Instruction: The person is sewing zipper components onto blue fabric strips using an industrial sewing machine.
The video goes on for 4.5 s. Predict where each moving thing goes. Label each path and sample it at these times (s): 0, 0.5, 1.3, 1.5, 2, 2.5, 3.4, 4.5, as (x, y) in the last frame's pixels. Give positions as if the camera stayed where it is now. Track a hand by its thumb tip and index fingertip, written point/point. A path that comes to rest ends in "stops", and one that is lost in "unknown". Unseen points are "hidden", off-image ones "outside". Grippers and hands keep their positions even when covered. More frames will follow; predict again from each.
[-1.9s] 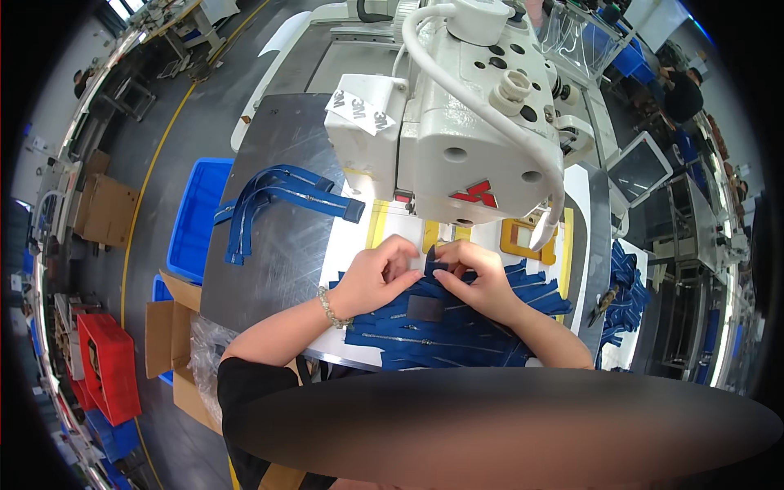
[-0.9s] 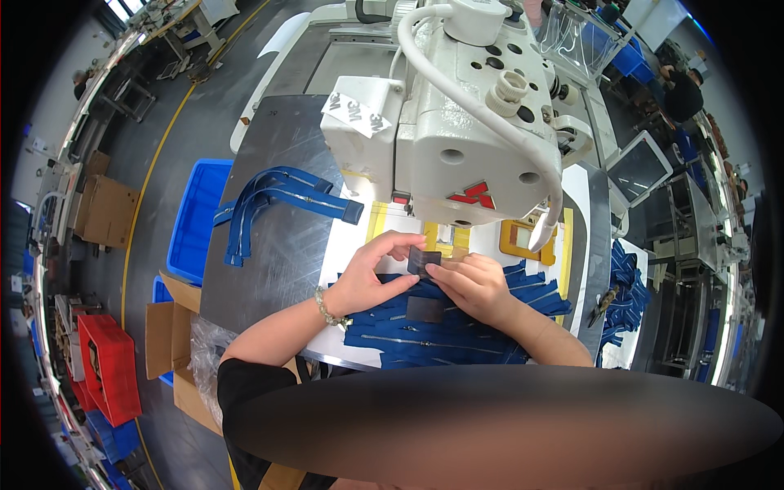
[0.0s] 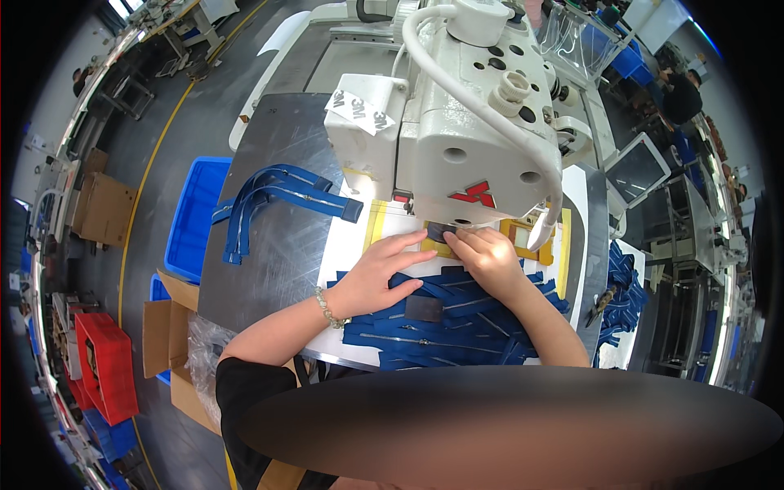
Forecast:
right hand: (459, 252)/(451, 236) (459, 251)/(453, 233) (476, 255)/(460, 240) (480, 253)/(459, 238) (484, 253)/(456, 240) (470, 259)/(451, 242) (464, 255)/(453, 239) (455, 259)/(441, 241)

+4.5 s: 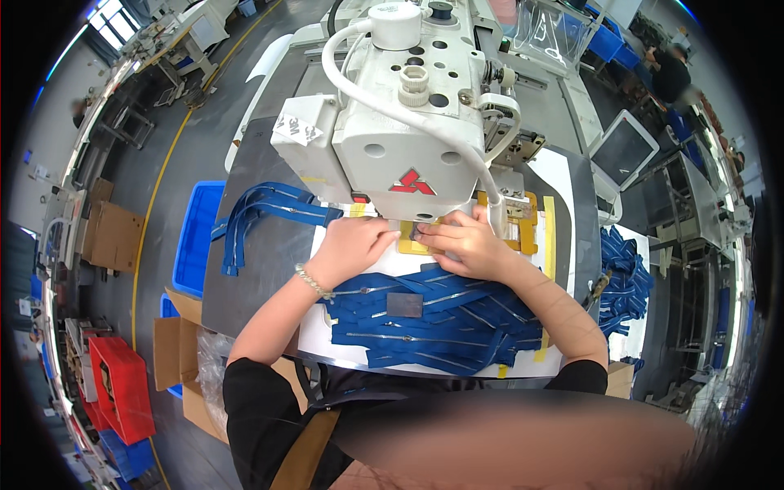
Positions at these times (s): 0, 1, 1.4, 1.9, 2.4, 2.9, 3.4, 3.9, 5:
blue zipper strip: hidden hidden (424, 338) (428, 343) (444, 326) (493, 250) (484, 245) (497, 255) (485, 238)
left hand: (395, 237)/(381, 239) (367, 269)/(368, 261) (370, 292)/(370, 280) (402, 290)/(401, 279) (412, 260)/(405, 252) (402, 246)/(395, 243) (391, 243)/(396, 239) (387, 247)/(395, 243) (392, 247)/(396, 246)
right hand: (438, 257)/(421, 240) (442, 259)/(428, 247) (441, 296)/(442, 291) (428, 343)/(434, 333) (456, 327)/(459, 318) (499, 252)/(492, 229) (484, 242)/(465, 231) (487, 255)/(492, 248) (457, 204)/(458, 190)

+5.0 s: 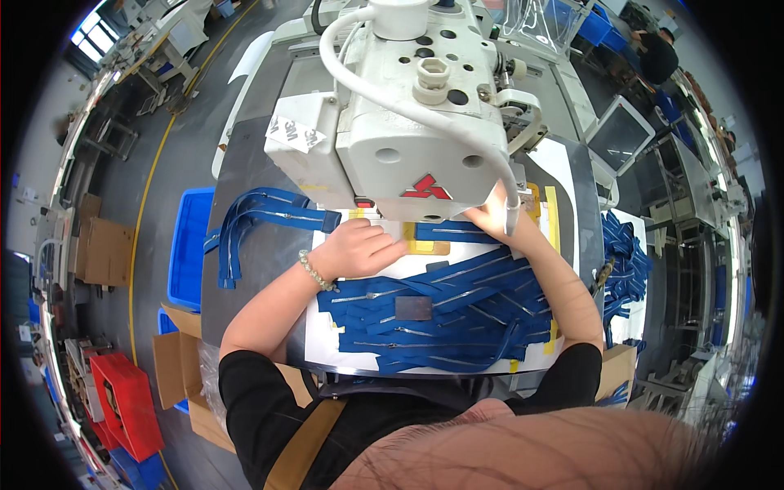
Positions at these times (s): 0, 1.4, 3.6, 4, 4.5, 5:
left hand: (395, 248)/(399, 246) (398, 254)/(399, 251) (398, 256)/(397, 253) (401, 249)/(412, 235) (397, 256)/(419, 236) (398, 249)/(423, 241)

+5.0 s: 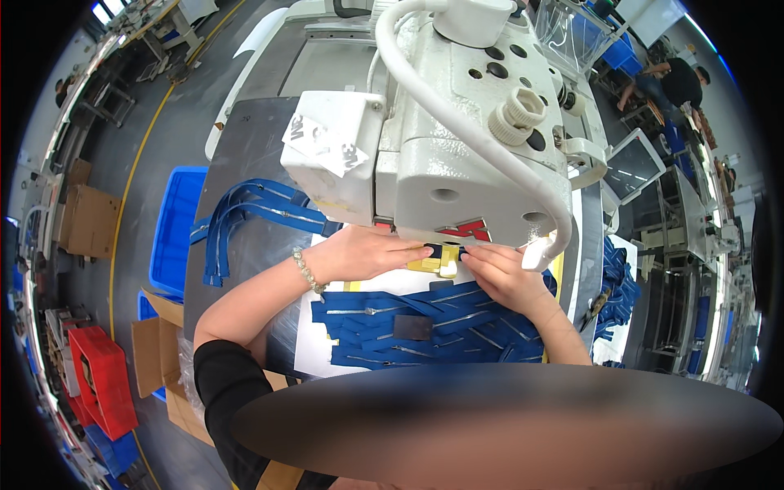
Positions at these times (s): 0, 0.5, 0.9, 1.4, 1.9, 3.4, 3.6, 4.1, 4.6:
right hand: (479, 272)/(466, 258) (462, 277)/(450, 266) (458, 272)/(444, 258) (457, 267)/(438, 257) (455, 267)/(441, 257) (455, 269)/(442, 257) (460, 268)/(446, 258) (460, 274)/(451, 258) (459, 277)/(449, 259)

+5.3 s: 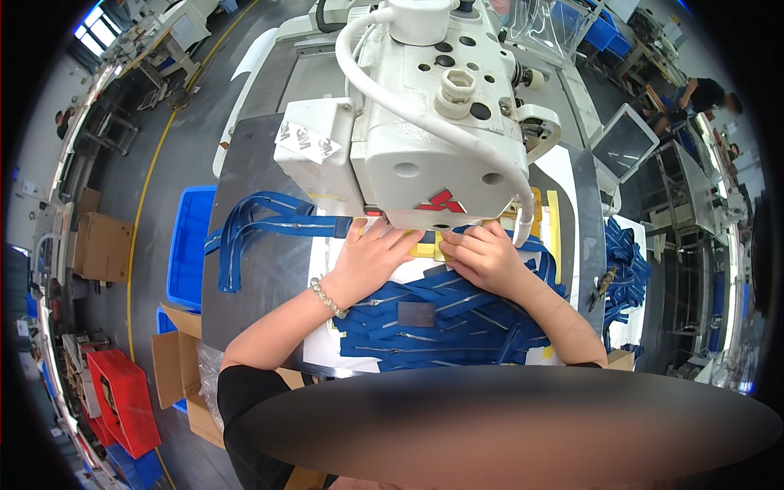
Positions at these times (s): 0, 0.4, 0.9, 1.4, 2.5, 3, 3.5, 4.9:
blue zipper strip: (514, 241) (510, 232) (516, 229) (518, 230) (496, 241) (497, 245) (502, 249) (267, 252)
blue zipper with dark end tab: (261, 225) (254, 227) (262, 231) (261, 232) (264, 231) (269, 249) (272, 250) (261, 225)
blue zipper with dark end tab: (247, 203) (247, 203) (247, 203) (247, 203) (247, 203) (247, 203) (247, 203) (225, 231)
left hand: (406, 259)/(418, 232) (399, 251)/(400, 229) (413, 244)/(400, 222) (414, 245)/(396, 223) (414, 269)/(397, 235) (414, 264)/(406, 242) (413, 264)/(412, 243) (293, 239)/(299, 205)
right hand: (452, 265)/(444, 248) (444, 256)/(436, 239) (453, 250)/(449, 235) (453, 248)/(451, 234) (476, 253)/(460, 228) (448, 255)/(433, 236) (451, 262)/(450, 257) (426, 346)/(404, 328)

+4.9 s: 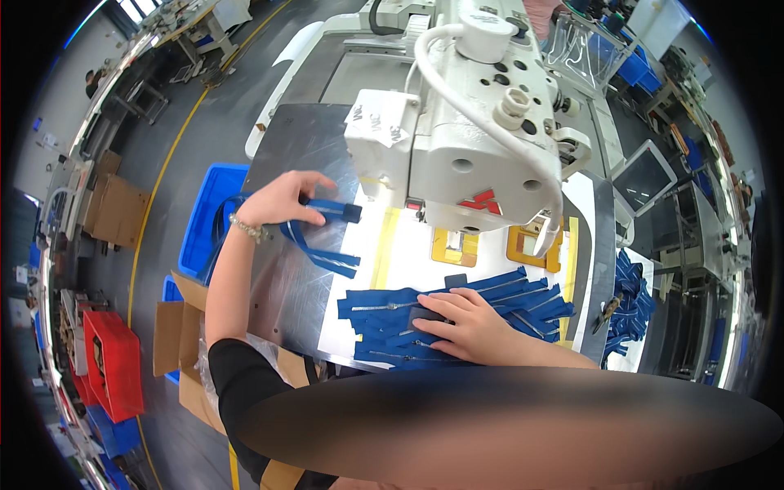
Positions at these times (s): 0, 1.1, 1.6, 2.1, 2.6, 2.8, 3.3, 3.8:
small dark fabric patch: (424, 318) (423, 323) (462, 292) (454, 286) (465, 273) (462, 265) (465, 253) (465, 255)
blue zipper strip: (294, 233) (280, 192) stops
blue zipper with dark end tab: (255, 206) (259, 185) stops
left hand: (321, 224)/(331, 192) (410, 299)/(409, 290) (449, 282)/(461, 275) (430, 287)/(447, 284) (453, 281)/(452, 276) (452, 270)/(446, 268) stops
right hand: (436, 345)/(419, 323) (442, 331)/(445, 308) (464, 272)/(452, 258) (459, 278)/(458, 273) (462, 273)/(463, 272) (461, 274)/(459, 265) stops

